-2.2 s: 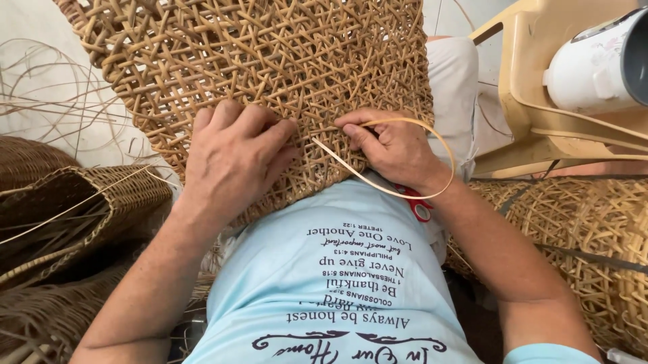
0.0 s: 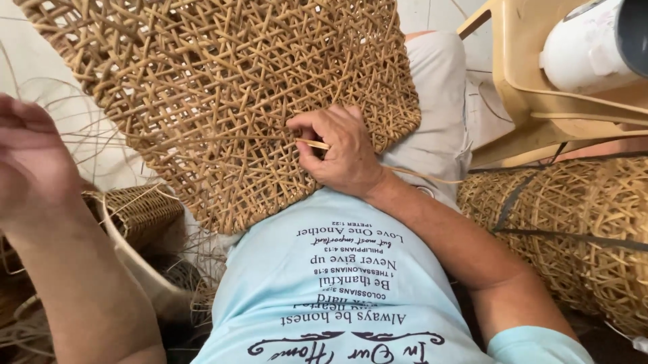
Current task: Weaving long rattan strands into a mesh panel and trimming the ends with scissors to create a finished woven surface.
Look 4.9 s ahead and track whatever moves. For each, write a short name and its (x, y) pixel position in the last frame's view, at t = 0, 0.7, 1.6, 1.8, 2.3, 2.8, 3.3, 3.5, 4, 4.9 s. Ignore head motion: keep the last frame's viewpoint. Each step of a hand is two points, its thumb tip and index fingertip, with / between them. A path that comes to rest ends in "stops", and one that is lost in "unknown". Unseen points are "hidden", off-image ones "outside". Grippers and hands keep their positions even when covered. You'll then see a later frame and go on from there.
long thin rattan strand: (238, 139) (255, 137) (183, 131) (171, 118) (141, 155) (122, 177) (369, 203) (368, 215) (368, 244) (385, 211)
left hand: outside (206, 98)/(218, 103) (33, 83)/(89, 90) (55, 63)/(89, 77) unknown
right hand: (304, 142)/(290, 128) (304, 146)/(293, 126) (310, 143)/(303, 141) (308, 142)/(301, 140) (301, 137)/(291, 135) (272, 172)/(232, 164) (301, 186)/(285, 170) (303, 187)/(289, 185) (300, 222)/(287, 224) (287, 166)/(279, 146)

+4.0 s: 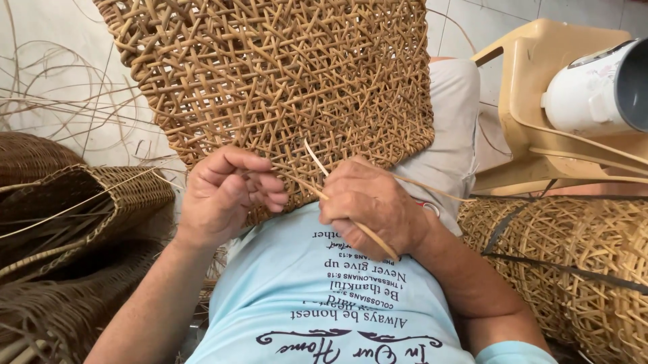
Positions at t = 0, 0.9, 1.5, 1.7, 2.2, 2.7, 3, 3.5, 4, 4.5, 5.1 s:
long thin rattan strand: (390, 251) (412, 221) (441, 197) (430, 204) (417, 213) (417, 214) (418, 214) (420, 212) (422, 211) (421, 212) (414, 213)
left hand: (233, 183)/(262, 163) (241, 129)/(274, 117) (319, 193)/(323, 157) (315, 199)/(331, 176) (319, 205)/(328, 189) (314, 203)/(329, 188) stops
right hand: (333, 220)/(316, 220) (324, 164)/(320, 142) (352, 134)/(350, 119) (348, 140)/(348, 126) (352, 146)/(349, 133) (356, 146)/(354, 134) (357, 145)/(355, 134) (357, 144)/(355, 132) (360, 142)/(358, 132) (360, 142)/(357, 132) (355, 144)/(351, 131)

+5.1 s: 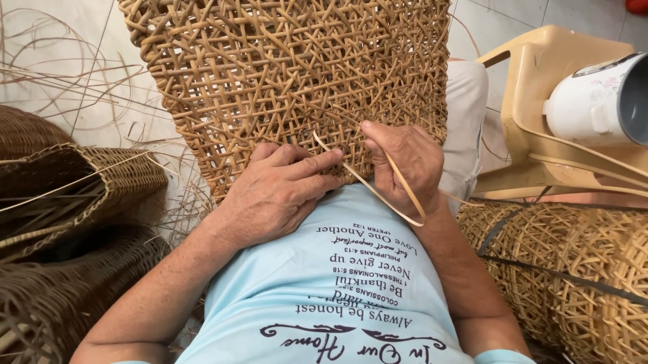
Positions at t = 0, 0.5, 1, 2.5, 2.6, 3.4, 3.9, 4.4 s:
long thin rattan strand: (422, 213) (404, 226) (444, 171) (453, 160) (453, 158) (449, 162) stops
right hand: (367, 139)/(365, 126) (356, 139)/(342, 127) (356, 123)/(347, 112) (366, 115)/(358, 108) (367, 115)/(359, 109) (365, 118)/(358, 111) stops

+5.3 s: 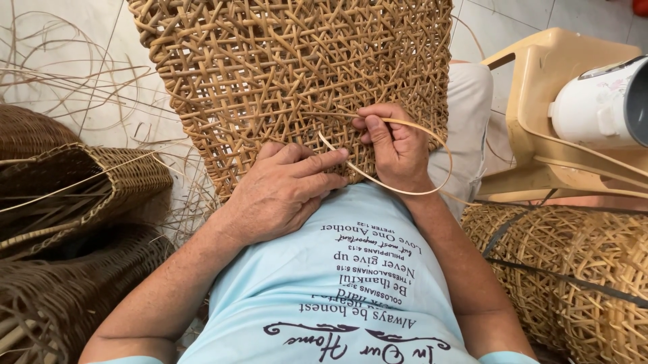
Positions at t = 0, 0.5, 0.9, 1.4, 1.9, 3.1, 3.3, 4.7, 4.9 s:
long thin rattan strand: (452, 165) (451, 165) (451, 165) (451, 165) (435, 194) (423, 178) (423, 179) (395, 158) (386, 150)
left hand: (324, 194)/(344, 180) (324, 194)/(343, 181) (324, 195)/(343, 182) (323, 195)/(343, 181) (324, 196)/(345, 179) (321, 195)/(343, 179) (322, 197)/(343, 180) (217, 78)/(212, 83) (190, 73)/(189, 76)
right hand: (368, 120)/(362, 113) (368, 121)/(362, 113) (368, 121)/(362, 113) (368, 120)/(362, 113) (355, 135)/(354, 126) (346, 136)/(340, 129) (345, 137)/(339, 129) (319, 126)/(316, 118) (320, 128)/(318, 116)

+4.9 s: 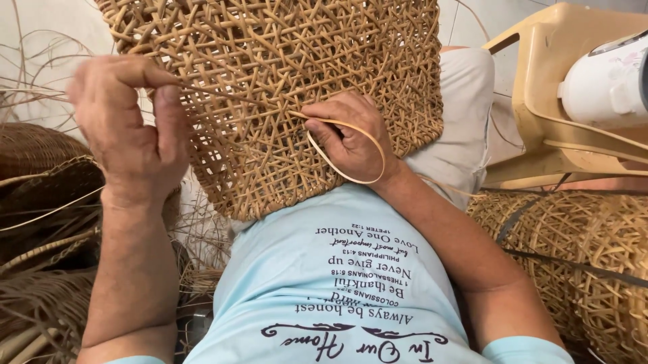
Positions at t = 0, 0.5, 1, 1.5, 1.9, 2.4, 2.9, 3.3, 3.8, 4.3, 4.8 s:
long thin rattan strand: (375, 143) (348, 133) (166, 88) (192, 94) (221, 100) (200, 67) (212, 82) (133, 44) (126, 64) (120, 83) (347, 119)
left hand: (171, 82)/(170, 86) (176, 47)/(176, 46) unknown
right hand: (308, 126)/(304, 114) (287, 159)/(300, 118) (299, 128)/(300, 120) (301, 129)/(295, 118) (300, 128)/(294, 121) (301, 132)/(297, 129) (302, 132)/(300, 132) (304, 132)/(301, 134) (240, 97)/(208, 79) (255, 118)/(211, 102) (260, 103)/(242, 84)

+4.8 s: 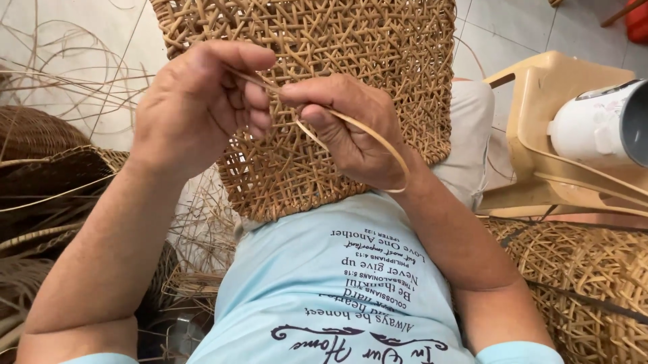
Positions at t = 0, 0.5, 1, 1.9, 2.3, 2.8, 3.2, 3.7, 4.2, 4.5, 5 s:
long thin rattan strand: (380, 140) (390, 128) (386, 146) (396, 154) (415, 158) (395, 184) (394, 187) stops
left hand: (211, 56)/(264, 61) (213, 133)/(244, 131) (216, 134)/(236, 139) (239, 116)/(246, 106) (281, 153)/(285, 107) (303, 165)/(317, 136) (303, 167)/(318, 140) (304, 170)/(319, 141) stops
right hand: (302, 116)/(288, 97) (313, 121)/(305, 109) (314, 144)/(307, 120) (302, 124)/(302, 106) (324, 107)/(327, 95) (329, 124)/(324, 117) (332, 123)/(327, 118) (335, 128)/(329, 122) stops

